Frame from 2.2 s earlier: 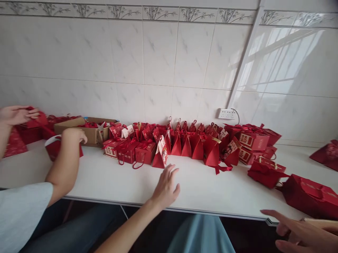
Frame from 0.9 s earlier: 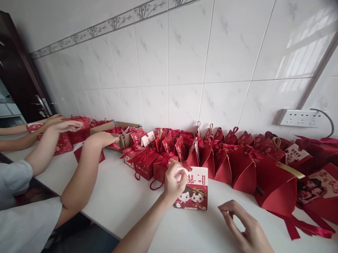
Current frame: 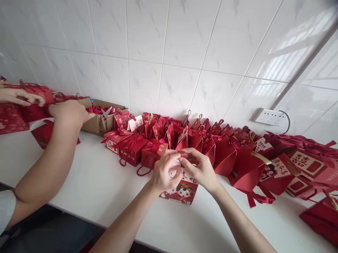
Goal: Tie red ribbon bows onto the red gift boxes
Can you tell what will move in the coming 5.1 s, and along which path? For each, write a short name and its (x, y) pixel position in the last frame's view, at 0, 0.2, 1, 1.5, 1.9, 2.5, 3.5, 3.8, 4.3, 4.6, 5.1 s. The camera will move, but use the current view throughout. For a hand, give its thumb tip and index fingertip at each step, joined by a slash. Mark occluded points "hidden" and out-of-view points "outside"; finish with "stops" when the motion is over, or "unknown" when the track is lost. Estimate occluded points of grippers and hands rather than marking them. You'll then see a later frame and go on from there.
red triangular gift box with cartoon couple: (181, 184) (182, 185) (189, 183) (188, 185) (187, 187) (221, 174) (181, 111) (180, 119) stops
red gift box with bow and gold lettering: (153, 155) (153, 155) (153, 155) (153, 155) (153, 155) (153, 155) (153, 155) (153, 155) (153, 155) (152, 155) (173, 180)
left hand: (177, 166)/(184, 154) (180, 166)/(180, 157) (191, 163)/(199, 163) (187, 167)/(197, 167) (186, 169)/(196, 165) (183, 178)/(183, 158) (182, 177)/(184, 179) (189, 180)/(188, 183) (186, 178)/(186, 181) (180, 180)/(182, 184) (161, 169)/(156, 158)
right hand: (180, 158)/(178, 153) (184, 155)/(185, 158) (197, 164)/(197, 162) (195, 166)/(195, 171) (195, 169)/(193, 173) (227, 153)/(224, 163) (181, 106)/(184, 107) (177, 110)/(181, 115) (157, 142)/(161, 135) (157, 159)/(160, 148) (189, 179)/(188, 162)

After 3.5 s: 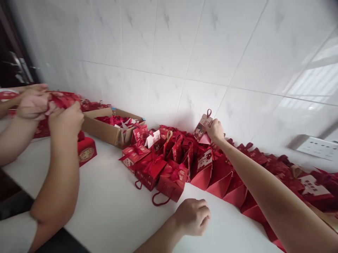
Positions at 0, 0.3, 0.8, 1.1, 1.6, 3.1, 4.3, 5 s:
red triangular gift box with cartoon couple: (204, 129) (201, 137) stops
red gift box with bow and gold lettering: (172, 180) (172, 180) (172, 180) (172, 182) (203, 232) outside outside outside
left hand: (205, 216)/(208, 219) (214, 221)/(212, 224) (211, 218)/(210, 221) (206, 224)/(207, 229) (187, 212)/(179, 193) outside outside outside
right hand: (205, 124)/(208, 125) (199, 128)/(204, 134) (181, 170)/(184, 161) (178, 188)/(181, 173) (223, 233)/(217, 202) outside outside outside

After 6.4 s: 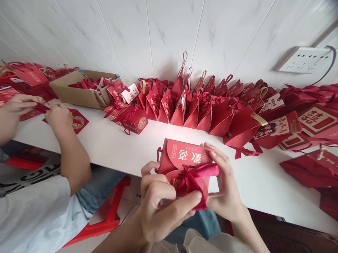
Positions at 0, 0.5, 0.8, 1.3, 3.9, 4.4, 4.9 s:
red gift box with bow and gold lettering: (185, 172) (185, 172) (188, 164) (192, 146) hidden hidden hidden
left hand: (190, 194)/(194, 193) (191, 199)/(194, 197) (162, 153)/(160, 157) (180, 165)/(164, 132) (222, 187)/(228, 185) (164, 160)/(172, 156) (64, 100)/(63, 96)
right hand: (189, 187)/(211, 152) (190, 186)/(208, 153) (191, 183)/(206, 151) (209, 142)/(189, 146) (224, 222)/(215, 211) (114, 217)/(112, 224) (123, 204)/(118, 207)

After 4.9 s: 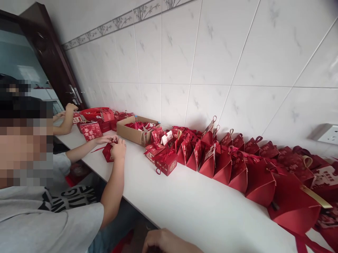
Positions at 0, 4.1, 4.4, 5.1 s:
red gift box with bow and round gold emblem: (166, 162) (166, 162) (166, 162) (187, 213)
left hand: (129, 137)/(129, 133) (224, 225)/(220, 219) (169, 200)/(172, 195) (171, 211)/(167, 217)
right hand: outside (203, 188)/(198, 176) (205, 192)/(205, 207) (207, 204)/(214, 223)

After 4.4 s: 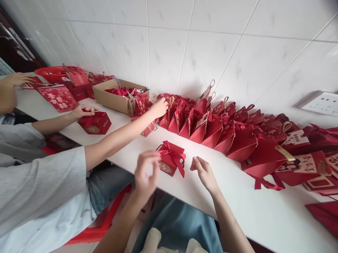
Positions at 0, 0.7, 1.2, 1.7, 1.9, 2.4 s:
red gift box with bow and round gold emblem: (171, 159) (175, 173) (176, 173) stops
left hand: (159, 165)/(162, 160) (161, 173)/(157, 178) (171, 162)/(165, 169) (166, 164)/(160, 176) (167, 163)/(160, 174) (168, 163)/(161, 173)
right hand: (194, 156)/(192, 167) (195, 165)/(199, 178) (187, 161)/(192, 172) (189, 162)/(192, 174) (189, 163)/(189, 174) (188, 164)/(188, 174)

